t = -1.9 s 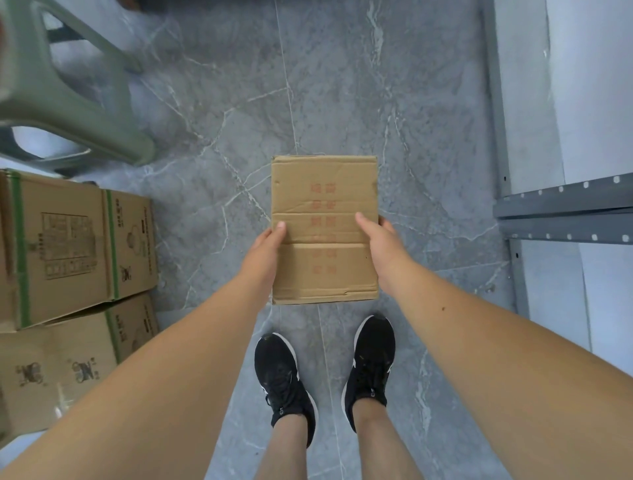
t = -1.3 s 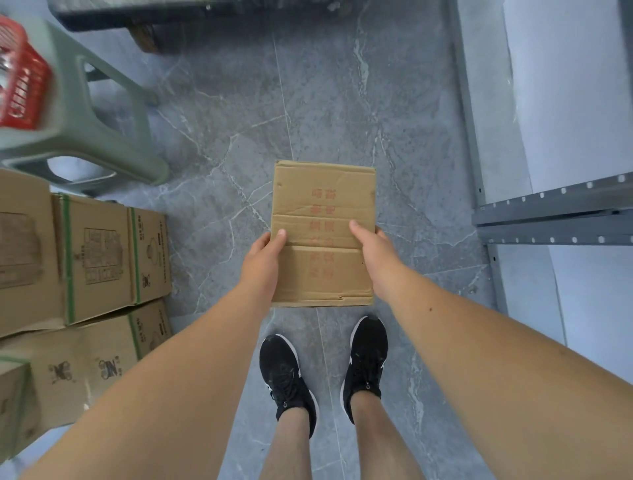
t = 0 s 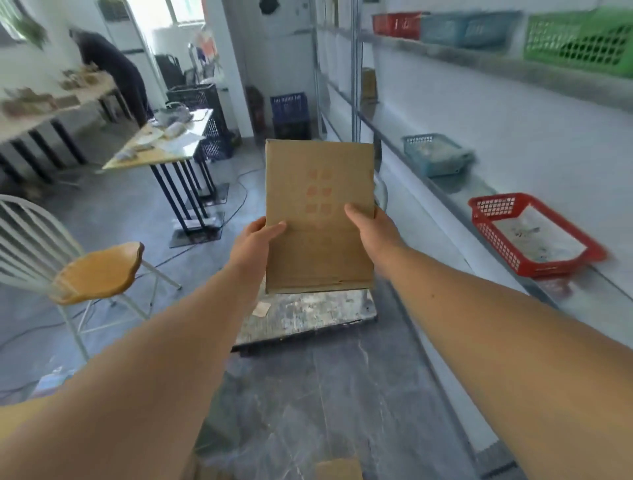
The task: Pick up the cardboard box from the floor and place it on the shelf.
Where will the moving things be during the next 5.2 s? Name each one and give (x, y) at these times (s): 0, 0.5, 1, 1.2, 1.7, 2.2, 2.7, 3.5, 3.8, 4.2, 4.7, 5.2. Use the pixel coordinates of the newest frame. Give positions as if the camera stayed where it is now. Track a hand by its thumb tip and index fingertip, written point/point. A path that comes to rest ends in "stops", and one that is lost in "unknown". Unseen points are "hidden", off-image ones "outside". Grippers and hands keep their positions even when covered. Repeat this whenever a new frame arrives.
cardboard box with red print and labels: (319, 216) outside outside hidden hidden hidden hidden hidden hidden hidden hidden hidden
left hand: (283, 224)/(281, 219) outside unknown
right hand: (343, 197)/(350, 200) outside unknown

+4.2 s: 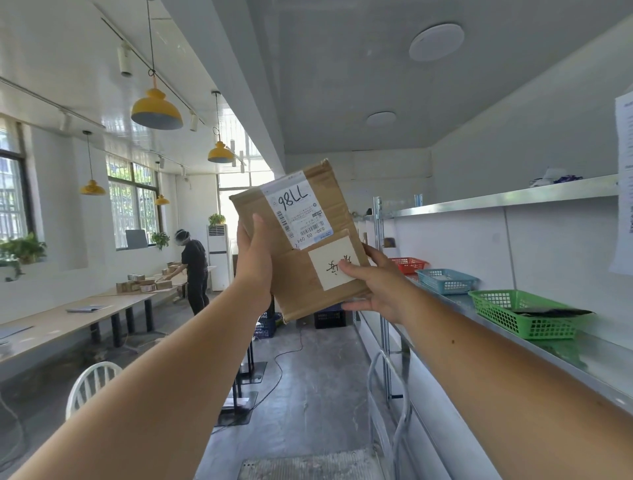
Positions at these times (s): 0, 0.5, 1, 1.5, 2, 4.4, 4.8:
cardboard box with red print and labels: (304, 240) (312, 242) (320, 241) (311, 246) (312, 242) (325, 292) (327, 293)
left hand: (258, 208)/(249, 216) (221, 221)/(233, 232) (246, 258)/(256, 256) (240, 287)/(243, 242) (224, 243)/(253, 249) (264, 272)/(294, 284) (276, 270)/(305, 278)
right hand: (335, 268)/(352, 248) (348, 257)/(366, 246) (353, 252)/(359, 240) (349, 261)/(360, 246) (355, 250)/(367, 243) (367, 243)/(352, 255) (371, 255)/(349, 267)

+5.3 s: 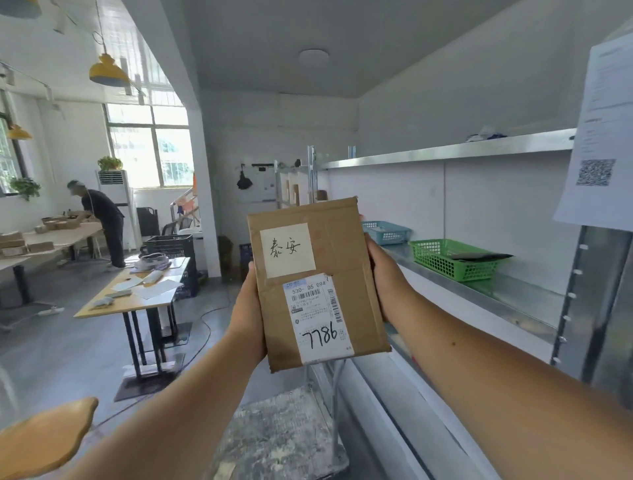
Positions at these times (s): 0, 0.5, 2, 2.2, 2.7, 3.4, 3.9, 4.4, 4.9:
cardboard box with red print and labels: (316, 284) (397, 324) hidden hidden hidden hidden hidden hidden hidden
left hand: (256, 262)/(292, 267) (326, 291)/(370, 302) unknown
right hand: (357, 230)/(339, 243) (453, 275)/(420, 289) unknown

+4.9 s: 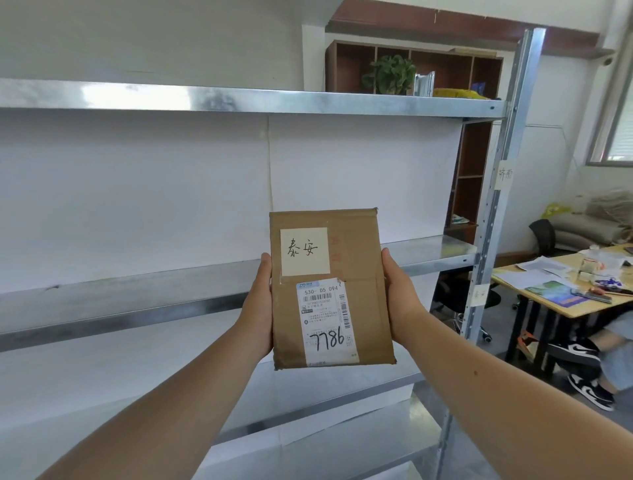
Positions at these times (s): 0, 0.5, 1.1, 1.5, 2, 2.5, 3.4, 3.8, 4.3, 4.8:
cardboard box with red print and labels: (330, 289) (421, 267) (485, 224) (483, 230) (493, 250) (493, 307) (471, 359) (453, 358) (426, 358) (412, 352)
left hand: (267, 256)/(302, 268) (370, 241)/(394, 252) (445, 198)/(451, 212) (447, 204)/(459, 216) (457, 227)/(466, 236) (456, 284)/(465, 292) (429, 340)/(449, 347) (407, 339)/(427, 352) (395, 341)/(404, 348) (400, 360)/(396, 352)
right hand: (384, 248)/(352, 265) (468, 230)/(433, 249) (528, 196)/(504, 212) (534, 199)/(498, 217) (536, 219)/(506, 236) (527, 271)/(500, 291) (496, 325)/(476, 343) (476, 322)/(459, 346) (444, 336)/(434, 350) (431, 342)/(429, 348)

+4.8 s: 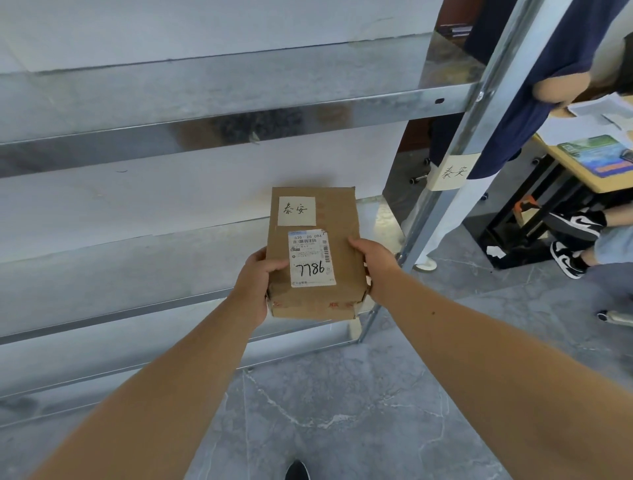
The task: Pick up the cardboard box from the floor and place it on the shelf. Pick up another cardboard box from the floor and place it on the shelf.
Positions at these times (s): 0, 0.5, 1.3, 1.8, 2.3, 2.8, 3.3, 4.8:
cardboard box with red print and labels: (315, 252) (304, 250) (275, 238) (267, 228) (264, 236) (272, 257) (272, 257) hidden
left hand: (287, 267)/(290, 251) (262, 236)/(230, 242) (274, 265)/(231, 225) (248, 255)/(229, 222) (257, 260)/(220, 225) (254, 318)/(194, 279) outside unknown
right hand: (348, 241)/(347, 246) (326, 261)/(354, 242) (285, 261)/(284, 277) (302, 262)/(307, 264) (283, 262)/(298, 245) (290, 290)/(298, 267) (115, 414)/(152, 357) outside

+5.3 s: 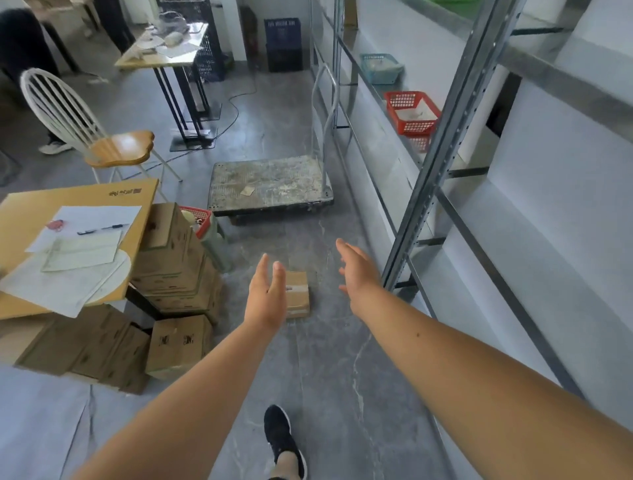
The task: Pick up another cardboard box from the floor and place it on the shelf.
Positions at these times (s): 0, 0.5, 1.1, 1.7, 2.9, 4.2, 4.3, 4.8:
small cardboard box with white printed tape: (296, 294) (296, 294) (296, 294) (296, 294) (296, 294) (289, 286) (287, 282) (279, 247)
left hand: (277, 261)/(265, 253) (243, 202)/(240, 205) (256, 208)/(252, 217) (272, 237)/(268, 248) (278, 284)/(276, 292) (276, 288)/(277, 293) (276, 286)/(273, 288) (267, 248)/(263, 248)
right hand: (337, 241)/(343, 244) (295, 186)/(301, 192) (306, 195)/(311, 205) (310, 223)/(314, 233) (303, 276)/(308, 281) (297, 280)/(298, 282) (295, 276)/(297, 277) (286, 242)/(293, 243)

